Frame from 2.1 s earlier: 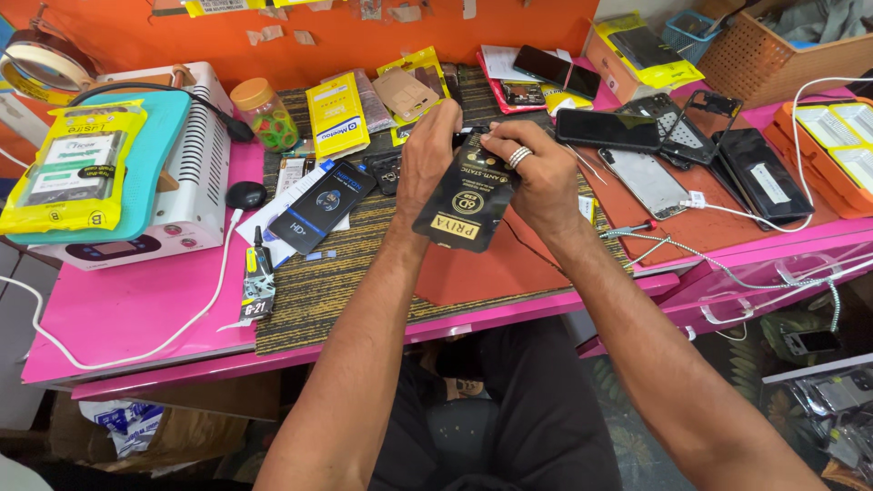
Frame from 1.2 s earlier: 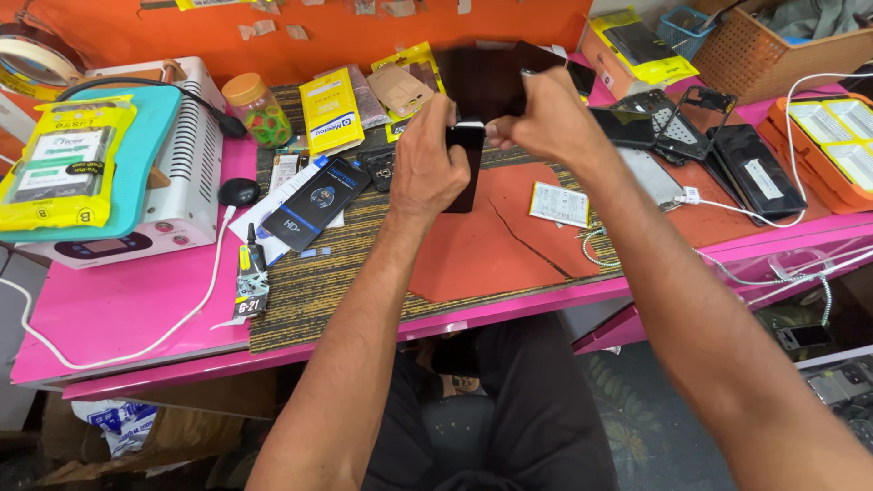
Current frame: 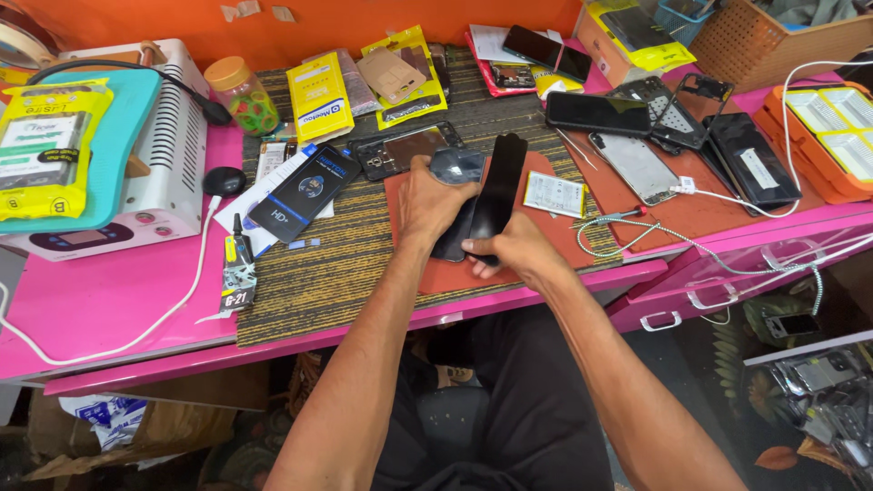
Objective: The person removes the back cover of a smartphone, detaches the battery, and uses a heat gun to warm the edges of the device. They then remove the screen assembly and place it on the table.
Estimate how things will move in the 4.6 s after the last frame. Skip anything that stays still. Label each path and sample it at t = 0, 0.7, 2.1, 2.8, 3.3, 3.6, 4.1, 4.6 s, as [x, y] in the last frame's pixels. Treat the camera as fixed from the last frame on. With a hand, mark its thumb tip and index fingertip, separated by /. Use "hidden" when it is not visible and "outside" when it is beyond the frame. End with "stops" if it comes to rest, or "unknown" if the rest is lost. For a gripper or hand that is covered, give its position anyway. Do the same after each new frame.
black screen protector sheet: [496, 194] [509, 185] [491, 161] [478, 161] [472, 143] [448, 144] [417, 143] [456, 125]
smartphone body frame: [454, 207] [459, 209] [472, 225] [487, 225] [475, 204] [473, 201] [463, 202] [471, 206]
phone screen assembly with orange flex cable: [454, 205] [459, 206] [472, 224] [487, 223] [475, 203] [473, 200] [463, 200] [471, 204]
left hand: [478, 188]/[433, 164] [470, 179]/[448, 165] [467, 263]/[441, 169] [462, 258]/[436, 166] [443, 236]/[416, 153] [442, 235]/[415, 151] [444, 237]/[422, 159] [448, 246]/[432, 189]
right hand: [467, 245]/[469, 244] [488, 198]/[480, 213] [487, 187]/[486, 177] [494, 197]/[493, 184] [483, 179]/[483, 164] [463, 177]/[467, 160] [436, 178]/[442, 148] [463, 140]/[477, 117]

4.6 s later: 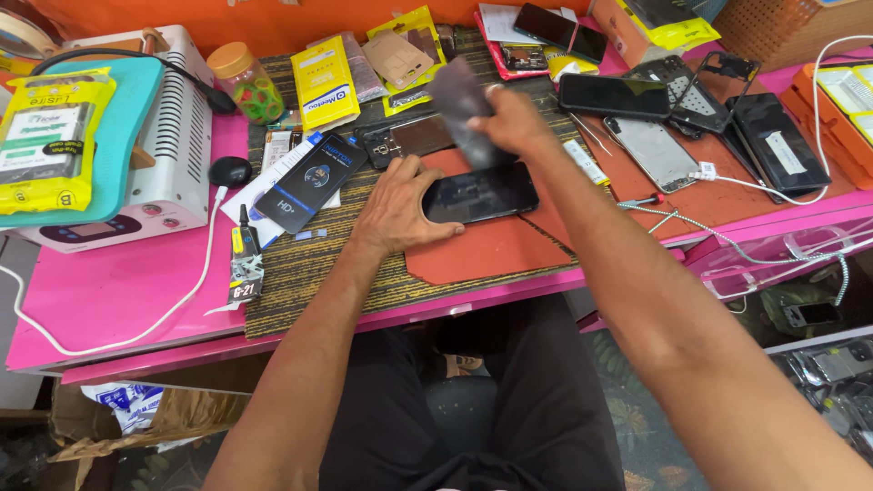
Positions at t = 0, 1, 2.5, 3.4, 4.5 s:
black screen protector sheet: [464, 109] [546, 118] stops
smartphone body frame: [479, 194] [472, 157] [494, 158] [489, 170] [486, 173]
phone screen assembly with orange flex cable: [479, 192] [469, 152] [463, 140] [381, 170] [409, 209]
left hand: [456, 235]/[439, 177] [457, 175]/[444, 174] [449, 180]/[440, 151] [352, 167]/[359, 166] [400, 208]/[391, 216]
right hand: [471, 125]/[486, 100] [489, 146]/[509, 123] [510, 141]/[533, 105] [519, 154]/[519, 127] [520, 153]/[517, 126]

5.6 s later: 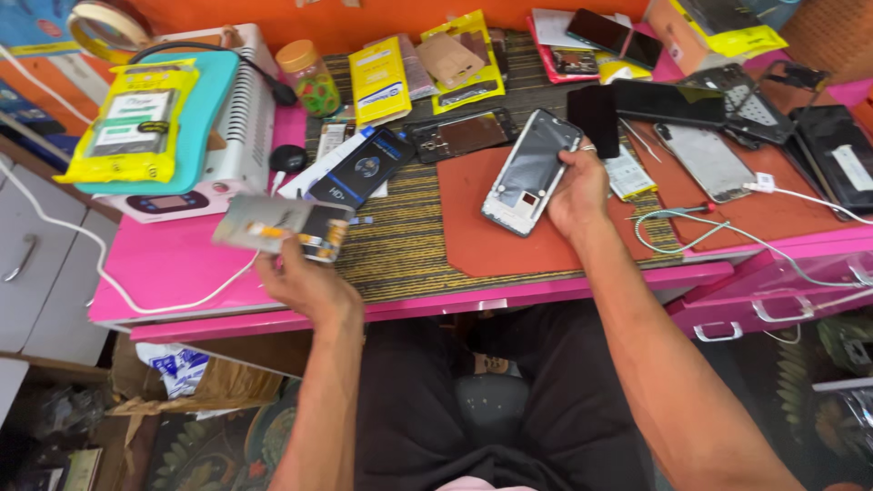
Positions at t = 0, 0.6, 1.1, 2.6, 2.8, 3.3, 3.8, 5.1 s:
smartphone body frame: [532, 172] [531, 174] [518, 180] [497, 209] [497, 210] [500, 207] stops
phone screen assembly with orange flex cable: [284, 226] [192, 249] stops
black G-21 glue tube: hidden [279, 266] [263, 274] stops
left hand: [284, 233]/[279, 228] [217, 245]/[210, 242] [502, 206]/[445, 152] [533, 174]/[533, 164] [535, 177]/[535, 162] [536, 160]/[524, 158] [537, 208]/[520, 174] [490, 167]/[488, 161]
right hand: [565, 153]/[561, 126] [566, 155]/[564, 130] [550, 155]/[553, 131] [595, 154]/[591, 152] stops

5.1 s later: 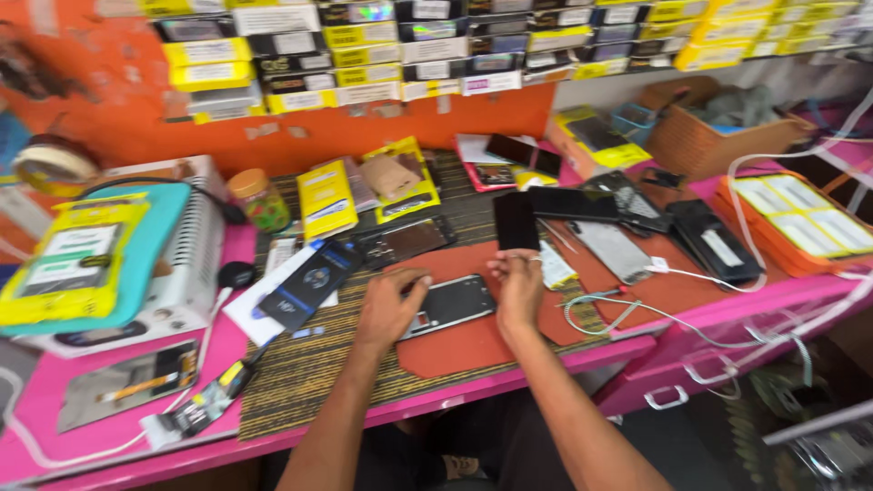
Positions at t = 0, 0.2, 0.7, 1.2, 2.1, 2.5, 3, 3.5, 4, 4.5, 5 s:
black screen protector sheet: [516, 224] [510, 228] [506, 229] [513, 231] [512, 230] [508, 231] [508, 234] [510, 234] [513, 243] [495, 233] [508, 230]
left hand: [426, 279]/[424, 272] [422, 283]/[422, 277] [419, 285]/[419, 279] [418, 294]/[417, 283] [416, 288]/[416, 279] [412, 289]/[412, 278] [412, 291]/[412, 280] [413, 292]/[414, 283] [418, 297]/[419, 286] [399, 297]/[400, 285] [411, 289]/[411, 277]
right hand: [514, 255]/[509, 254] [512, 256]/[509, 255] [511, 256]/[509, 255] [512, 256]/[510, 257] [508, 259]/[505, 260] [505, 259]/[504, 259] [505, 260]/[504, 262] [508, 264]/[509, 263] [512, 265]/[516, 264] [492, 263]/[490, 264] [505, 259]/[503, 260]

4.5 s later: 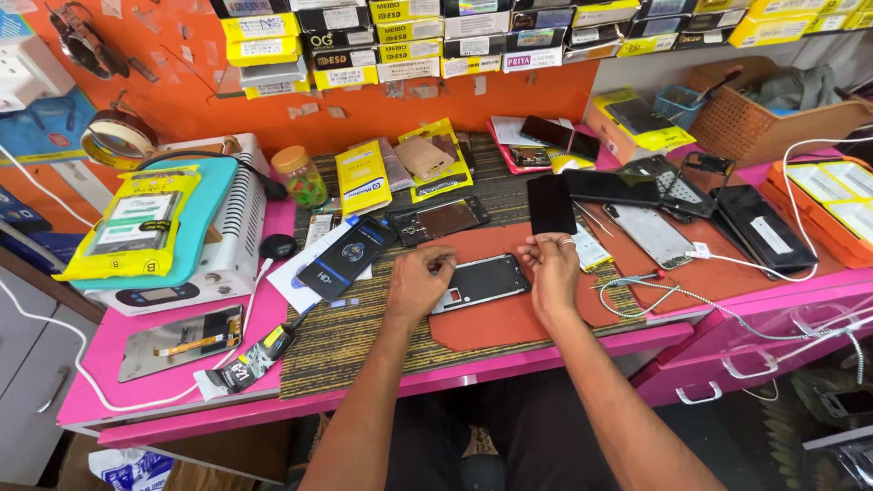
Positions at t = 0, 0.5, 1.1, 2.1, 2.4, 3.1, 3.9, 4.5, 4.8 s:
black screen protector sheet: [550, 206] [565, 204] [565, 206] [617, 150] [594, 161] stops
black and blue HD+ screen protector pack: [346, 256] [346, 256] [346, 256] [346, 256] [346, 256] [346, 256] [346, 256] [358, 236] [348, 241]
left hand: [451, 260]/[452, 250] [463, 254]/[463, 243] [464, 254]/[465, 244] [463, 254]/[464, 243] [465, 254]/[463, 241] [463, 254]/[464, 242] [464, 252]/[463, 239] [367, 261]/[345, 207] [359, 265]/[329, 220]
right hand: [543, 237]/[542, 238] [557, 234]/[556, 235] [562, 235]/[567, 233] [563, 176]/[565, 174] [617, 289]/[603, 310] [561, 368]/[563, 392] [528, 390]/[545, 408] [536, 246]/[541, 267] [537, 249]/[543, 268]

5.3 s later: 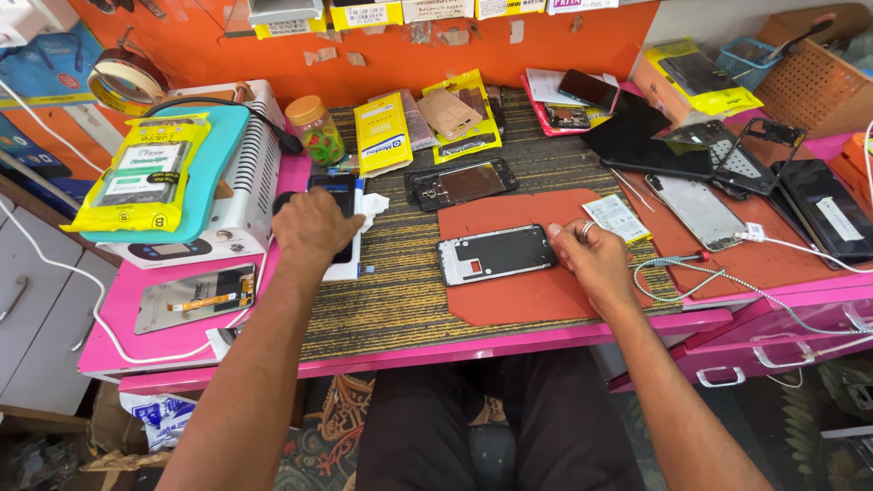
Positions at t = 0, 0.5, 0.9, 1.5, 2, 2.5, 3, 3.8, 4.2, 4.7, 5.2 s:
blue electric glue remover tool: hidden hidden hidden hidden hidden hidden [856, 225] [554, 265] [512, 254] [563, 273] [610, 317]
left hand: [366, 220]/[321, 209] [381, 210]/[371, 203] [418, 242]/[413, 241] [418, 243]/[411, 243] [417, 242]/[411, 242] [414, 243]/[407, 243] [416, 243]/[410, 244] [489, 235]/[488, 241] [517, 267]/[491, 223] [491, 279]/[468, 221] [483, 290]/[454, 204]
right hand: [553, 228]/[555, 246] [556, 222]/[553, 239] [554, 222]/[553, 238] [598, 199]/[595, 196] [598, 202]/[594, 199] [621, 203]/[643, 188] outside/[830, 177] [524, 243]/[534, 204] [533, 247]/[521, 210] [560, 243]/[547, 223] [585, 284]/[588, 269]

